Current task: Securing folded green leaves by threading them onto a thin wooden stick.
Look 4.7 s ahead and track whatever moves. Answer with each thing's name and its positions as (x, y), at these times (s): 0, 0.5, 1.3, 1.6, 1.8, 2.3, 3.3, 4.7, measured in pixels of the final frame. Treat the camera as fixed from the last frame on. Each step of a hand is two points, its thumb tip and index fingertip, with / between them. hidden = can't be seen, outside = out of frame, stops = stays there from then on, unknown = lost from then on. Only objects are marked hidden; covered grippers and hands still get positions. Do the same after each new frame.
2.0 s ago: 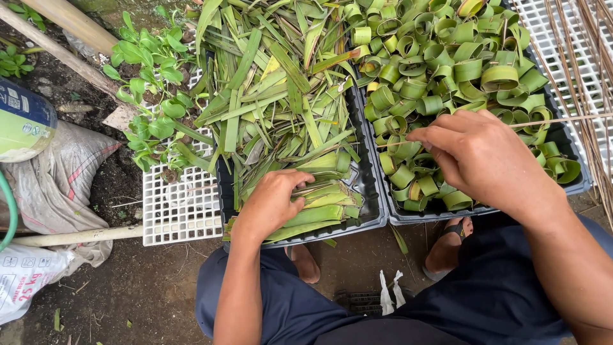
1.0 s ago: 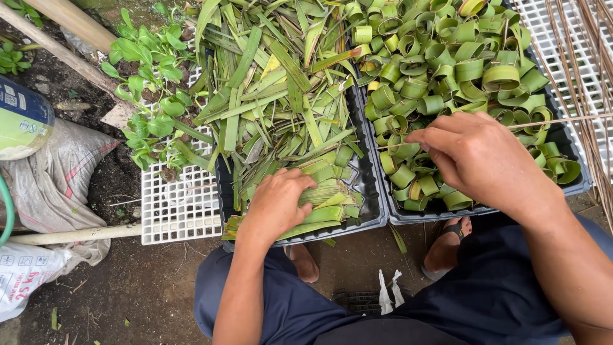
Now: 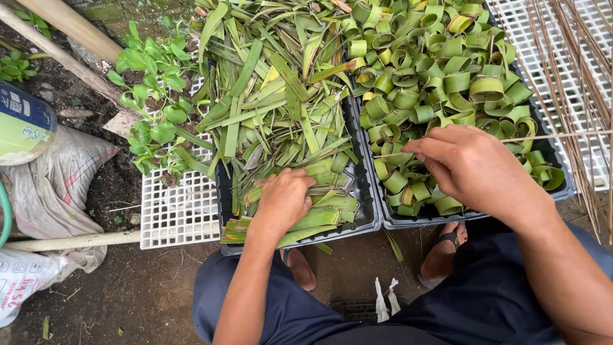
thin wooden stick: (508, 141) (527, 145) (515, 164) (517, 179) (499, 178) (503, 169) (487, 156) (456, 161)
bundle of green leaf strips: (318, 176) (318, 165) (304, 145) (337, 163) (362, 172) (358, 167) (328, 159) (317, 165)
green leaf strip: hidden hidden hidden hidden hidden hidden (388, 183) (344, 163)
left hand: (305, 200)/(315, 181) (306, 165)/(310, 164) (312, 145)/(316, 152) (351, 169)/(355, 168) (381, 185)/(377, 184) (368, 170)/(379, 176) (337, 171)/(343, 175) (343, 163)/(342, 168)
right hand: (423, 156)/(407, 148) (433, 158)/(412, 148) (403, 182)/(397, 169) (389, 182)/(384, 166) (372, 182)/(378, 169) (377, 174)/(380, 174) (390, 183)/(390, 184) (374, 203)/(367, 210)

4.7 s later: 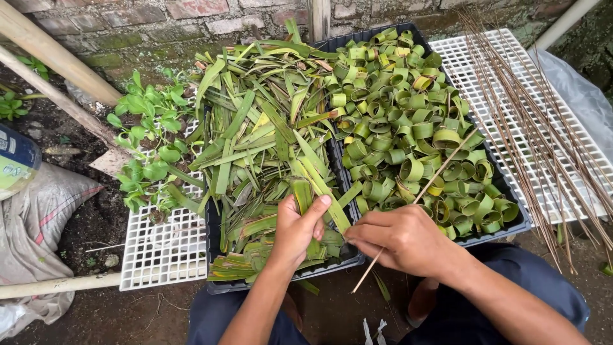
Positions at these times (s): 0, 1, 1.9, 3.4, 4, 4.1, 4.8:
thin wooden stick: (421, 195) (444, 189) (453, 189) (376, 117) stops
bundle of green leaf strips: (303, 198) (338, 212) (333, 220) (313, 190) (332, 219) (337, 224) (308, 202)
green leaf strip: (328, 196) (358, 208) (360, 247) (348, 185) (360, 209) (363, 211) (361, 194)
left hand: (326, 197)/(325, 202) (358, 217)/(362, 216) (361, 229)/(358, 237) (342, 185)/(339, 193) (349, 208)/(357, 196) (350, 210)/(360, 199) (340, 197)/(339, 194)
right hand: (354, 233)/(349, 240) (371, 207)/(373, 203) (370, 219)/(367, 183) (356, 211)/(361, 170) (362, 220)/(363, 163) (366, 221)/(368, 160) (366, 209)/(370, 172)

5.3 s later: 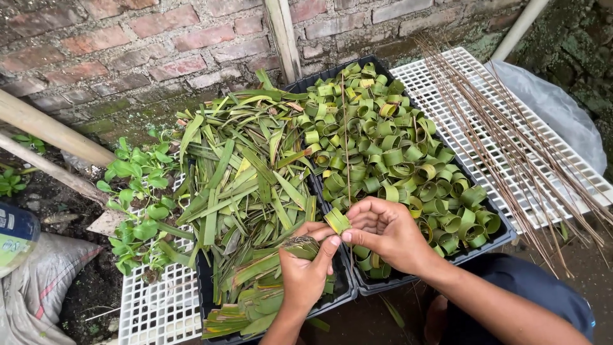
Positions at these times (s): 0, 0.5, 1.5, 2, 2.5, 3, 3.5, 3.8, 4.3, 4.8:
bundle of green leaf strips: (302, 249) (302, 245) (308, 237) (339, 255) (307, 233) (300, 237) (277, 234) (290, 249) (306, 269) (308, 270)
green leaf strip: hidden hidden hidden hidden (367, 211) (334, 245) (317, 241) (326, 239) (336, 249) (332, 248)
left hand: (337, 236)/(339, 234) (333, 234)/(339, 241) (331, 233)/(336, 235) (367, 255)/(363, 260) (335, 238)/(335, 233) (333, 239)/(330, 234) (312, 233)/(308, 221) (319, 236)/(320, 224) (327, 247)/(332, 244) (325, 245)/(330, 240)
right hand: (344, 240)/(345, 222) (342, 242)/(341, 222) (328, 242)/(331, 223) (337, 240)/(338, 225) (399, 174)/(417, 155) (355, 220)/(352, 202) (329, 271)/(324, 279) (334, 261)/(334, 206) (339, 261)/(336, 206) (342, 259)/(336, 211)

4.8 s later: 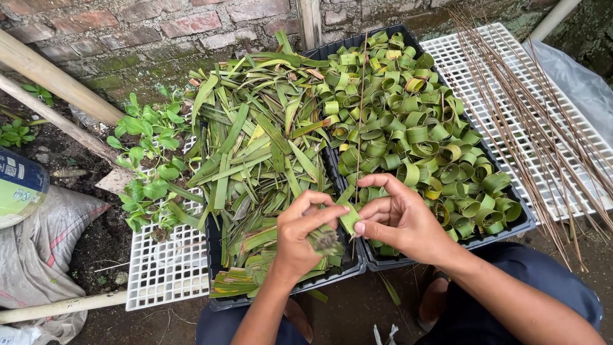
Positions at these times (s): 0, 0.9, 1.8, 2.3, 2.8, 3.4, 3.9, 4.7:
thin wooden stick: (359, 137) (359, 137) (358, 146) (466, 219) (487, 236) (477, 245) (470, 199) (457, 186)
bundle of green leaf strips: (324, 240) (319, 216) (276, 213) (305, 231) (329, 255) (333, 249) (316, 228) (321, 228)
green leaf strip: (350, 219) (350, 196) (306, 187) (339, 203) (345, 208) (351, 207) (352, 200) (358, 206)
left hand: (343, 216)/(349, 211) (356, 207)/(356, 195) (312, 194)/(316, 186) (345, 215)/(346, 209) (353, 221)/(355, 214) (352, 219)/(357, 206) (343, 213)/(349, 211) (349, 212)/(352, 219)
right hand: (358, 231)/(356, 183) (358, 211)/(366, 180) (348, 241)/(347, 247) (367, 219)/(359, 219) (368, 221)/(369, 218) (369, 218)/(365, 219) (373, 206)/(366, 212) (366, 213)/(365, 215)

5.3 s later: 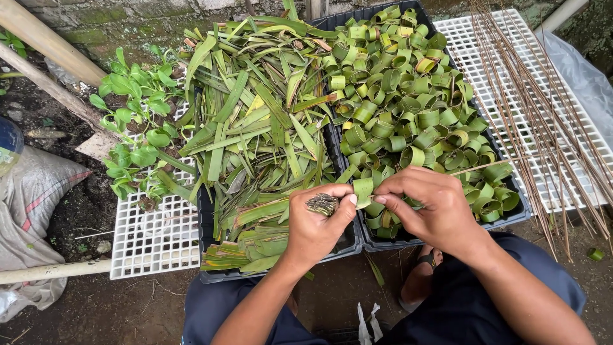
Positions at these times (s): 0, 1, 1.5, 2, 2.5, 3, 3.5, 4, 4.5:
thin wooden stick: (474, 169) (495, 185) (491, 199) (529, 162) (518, 183) (383, 153) (371, 140) stops
bundle of green leaf strips: (322, 204) (336, 208) (334, 214) (297, 183) (341, 179) (307, 166) (353, 197) (324, 177) (342, 196)
green leaf strip: (363, 192) (364, 188) (350, 183) (337, 172) hidden hidden hidden hidden hidden
green leaf strip: hidden hidden hidden hidden hidden hidden hidden (398, 140) (377, 187)
left hand: (353, 191)/(355, 206) (358, 195)/(358, 199) (349, 190)/(351, 188) (341, 183)/(343, 178) (372, 189)/(361, 157) (319, 171)/(322, 150) (366, 204)/(377, 194) (345, 185)/(324, 161) (365, 202)/(363, 199)
right hand: (378, 194)/(373, 196) (376, 195)/(375, 200) (381, 192)/(375, 191) (404, 177)/(394, 177) (395, 180)/(395, 172) (368, 214)/(356, 227) (361, 193)/(362, 177) (450, 126)/(456, 119) (392, 168)/(400, 143)

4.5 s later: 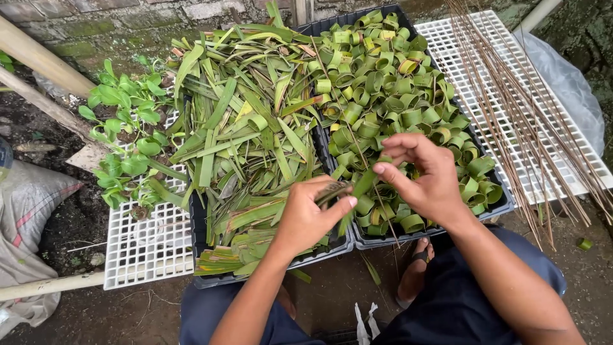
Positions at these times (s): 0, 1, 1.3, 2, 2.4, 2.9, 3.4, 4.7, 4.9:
bundle of green leaf strips: (330, 195) (279, 168) (291, 175) (331, 191) (337, 190) (331, 199) (319, 193) (291, 180) (287, 180)
green leaf strip: (364, 184) (344, 180) (344, 177) hidden hidden hidden hidden hidden hidden
green leaf strip: hidden (306, 165) (319, 173) hidden hidden (371, 175) (358, 225) (324, 181) (322, 181)
left hand: (353, 200)/(351, 197) (303, 170)/(299, 164) (318, 181)/(316, 177) (358, 197)/(360, 198) (364, 212)/(359, 203) (353, 205)/(358, 212) (309, 159)/(345, 177) (322, 179)/(324, 177) (320, 178)/(320, 173)
right hand: (378, 165)/(384, 141) (354, 204)/(354, 182) (349, 196)/(340, 190) (349, 196)/(345, 171) (359, 186)/(361, 181) (395, 152)/(401, 140) (370, 186)/(371, 174) (355, 202)/(338, 199) (346, 210)/(333, 216)

